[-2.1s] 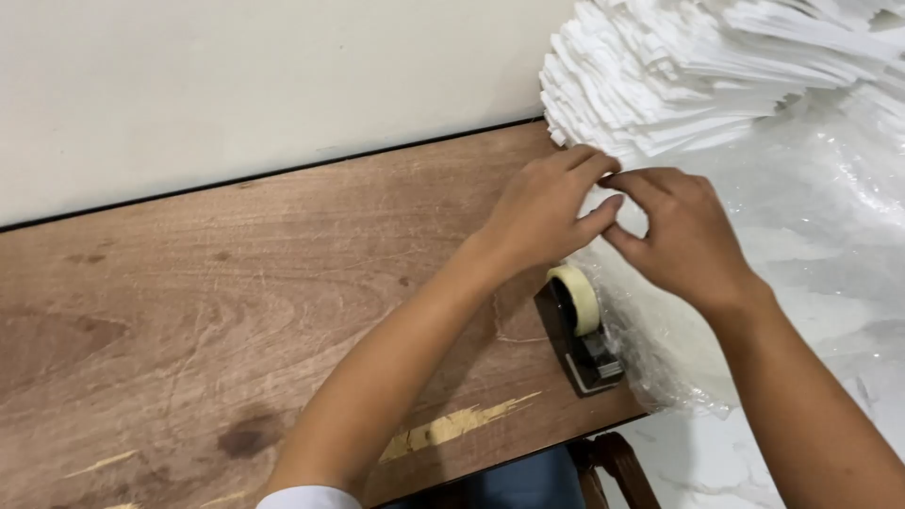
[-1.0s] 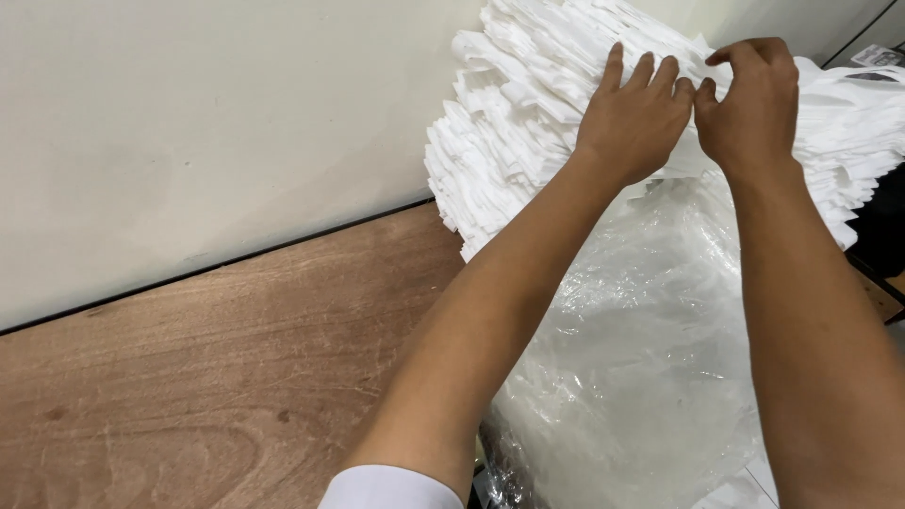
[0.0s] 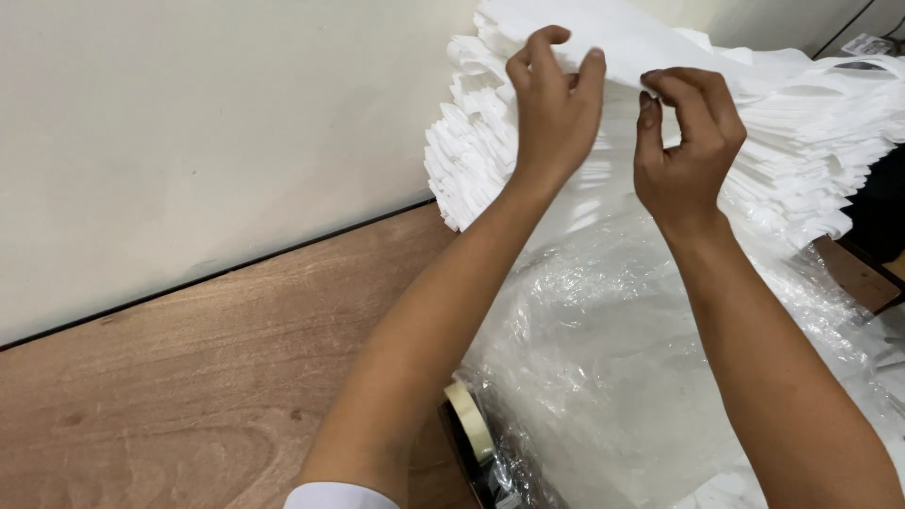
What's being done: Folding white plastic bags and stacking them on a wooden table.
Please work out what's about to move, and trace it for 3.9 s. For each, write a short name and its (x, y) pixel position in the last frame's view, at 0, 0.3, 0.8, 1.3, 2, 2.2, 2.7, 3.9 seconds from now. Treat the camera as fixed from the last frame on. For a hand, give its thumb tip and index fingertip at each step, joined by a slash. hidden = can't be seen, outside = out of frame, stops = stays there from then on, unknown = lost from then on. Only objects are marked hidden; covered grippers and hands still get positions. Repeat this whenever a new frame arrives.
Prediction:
white folded bag: (629, 42) (582, 97) (345, 236) (240, 418) (293, 462) (295, 462) (295, 462) (283, 444)
left hand: (597, 51)/(577, 39) (487, 128)/(446, 88) (163, 351)/(192, 278) (35, 492)/(66, 477) outside/(152, 508) outside/(158, 502) outside/(159, 497) (513, 276)/(510, 255)
right hand: (660, 93)/(647, 77) (536, 198)/(525, 191) (409, 296)/(364, 291) (175, 377)/(127, 337) outside/(233, 457) outside/(234, 458) outside/(233, 459) (521, 285)/(519, 257)

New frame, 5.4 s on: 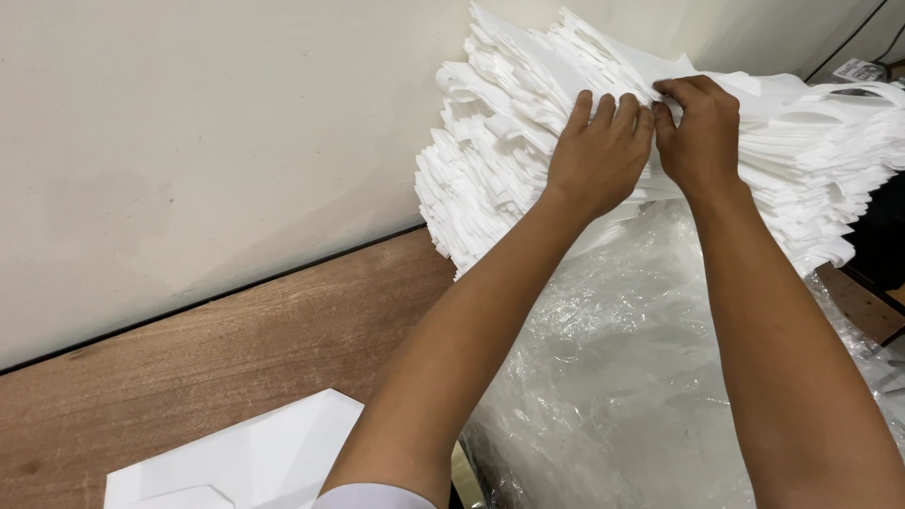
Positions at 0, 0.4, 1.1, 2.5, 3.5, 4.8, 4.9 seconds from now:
white folded bag: (651, 73) (665, 83) (445, 105) outside outside outside outside
left hand: (631, 136)/(636, 112) (615, 113)/(640, 76) (239, 76)/(247, 84) outside outside (449, 362)/(443, 328) (481, 349)/(480, 312)
right hand: (663, 103)/(656, 85) (650, 126)/(637, 114) (572, 155)/(598, 153) (317, 432)/(310, 399) (306, 429)/(300, 400) (478, 356)/(459, 323) (506, 341)/(487, 308)

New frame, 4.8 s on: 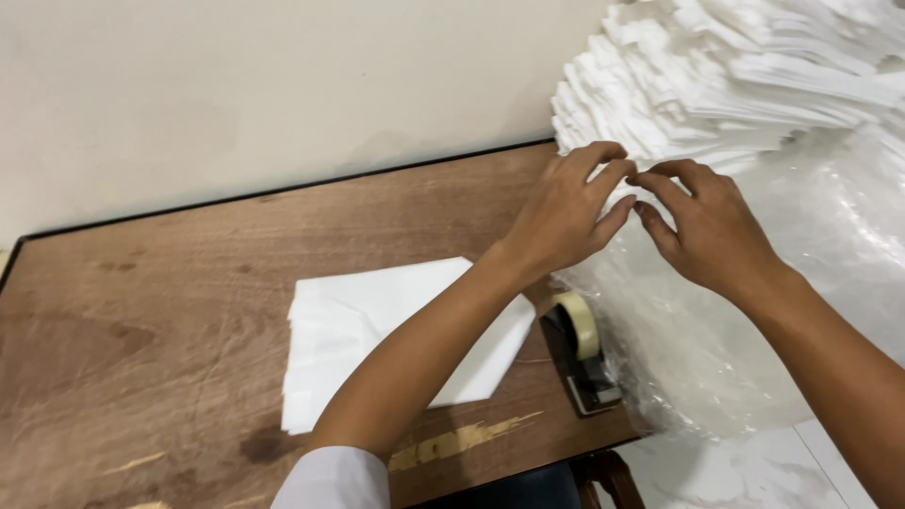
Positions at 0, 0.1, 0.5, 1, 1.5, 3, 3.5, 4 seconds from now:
white folded bag: hidden hidden hidden hidden outside outside (376, 217) (397, 317)
left hand: (629, 198)/(630, 170) (656, 193)/(663, 162) (789, 114)/(813, 92) (849, 30)/(847, 29) (842, 38)/(847, 20) unknown
right hand: (643, 206)/(634, 176) (669, 199)/(661, 167) (806, 130)/(807, 105) (883, 34)/(889, 7) (859, 31)/outside outside (547, 156)/(538, 132) (484, 247)/(484, 242)

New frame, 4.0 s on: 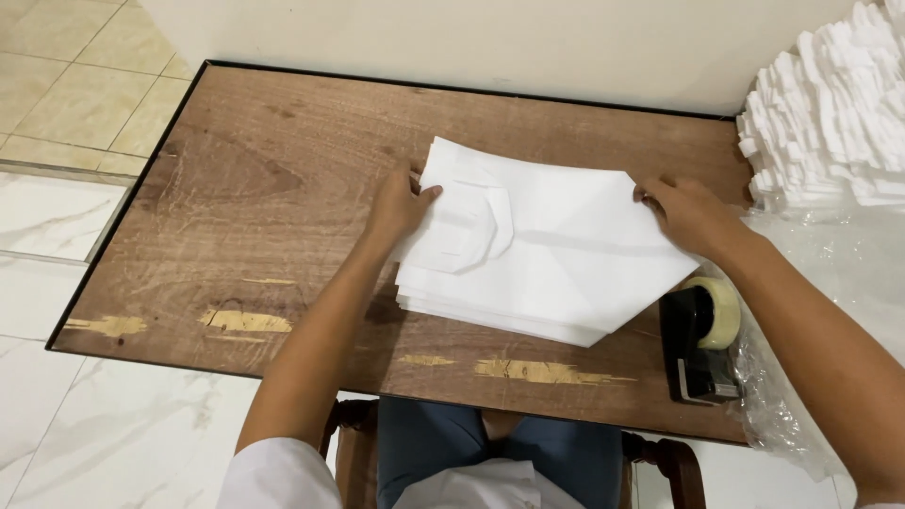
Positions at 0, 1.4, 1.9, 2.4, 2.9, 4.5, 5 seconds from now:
white folded bag: (537, 240) (529, 259) (537, 252) stops
left hand: (438, 188)/(419, 171) (437, 212)/(424, 197) (547, 164)/(548, 146) (883, 174)/(896, 148) outside outside unknown
right hand: (648, 202)/(647, 198) (602, 258)/(600, 219) (675, 236)/(669, 201) outside outside outside unknown

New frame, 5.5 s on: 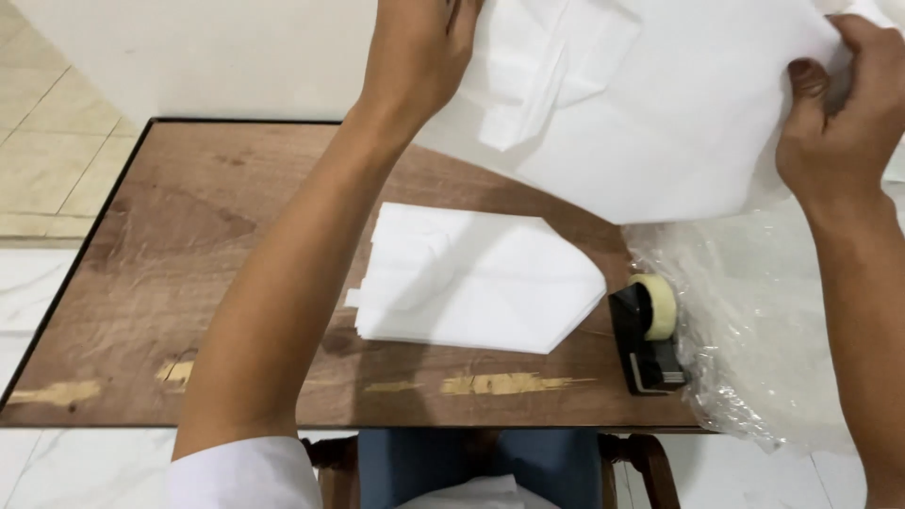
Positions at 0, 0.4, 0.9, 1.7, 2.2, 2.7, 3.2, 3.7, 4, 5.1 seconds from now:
white folded bag: (629, 92) (484, 248) (480, 279) (478, 278) (461, 279) stops
left hand: outside (377, 204)/(365, 205) (374, 256)/(363, 253) (377, 258)/(364, 243) (490, 286)/(484, 263) (560, 338)/(544, 312) (544, 317)/(540, 310) (535, 306)/(534, 306) (557, 320)/(536, 309) (538, 310)/(533, 308)
right hand: (812, 62)/(829, 21) (557, 193)/(562, 177) (524, 228)/(524, 212) (524, 254)/(531, 226) (534, 266)/(542, 234) (558, 287)/(564, 248) (554, 269)/(560, 242) (574, 286)/(566, 242) (562, 274)/(563, 231) (573, 292)/(571, 255)

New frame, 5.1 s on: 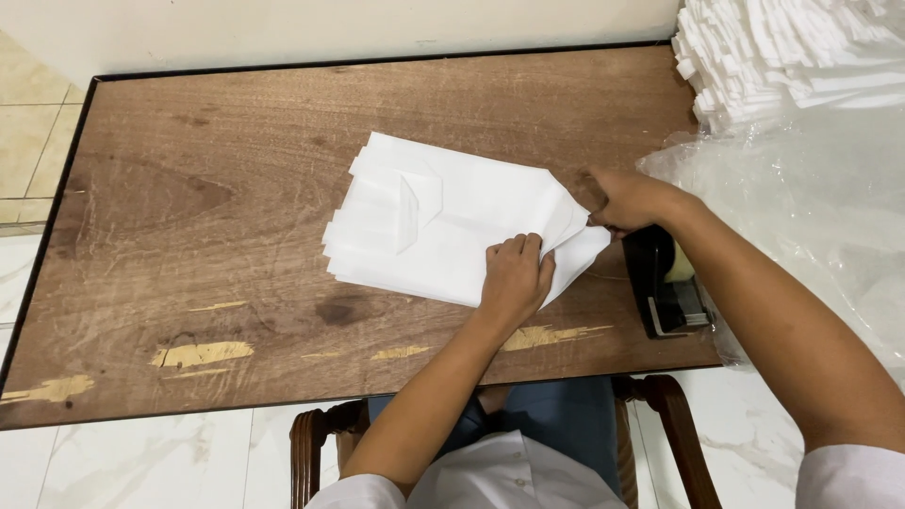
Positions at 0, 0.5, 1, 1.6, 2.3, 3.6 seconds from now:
left hand: (547, 253)/(541, 251) (567, 264)/(542, 250) (550, 255)/(541, 250) (570, 268)/(544, 254) (643, 227)/(624, 206) outside
right hand: (585, 230)/(581, 190) (569, 200)/(572, 155) (578, 220)/(577, 183) (582, 201)/(572, 161) (716, 169)/(703, 144) outside

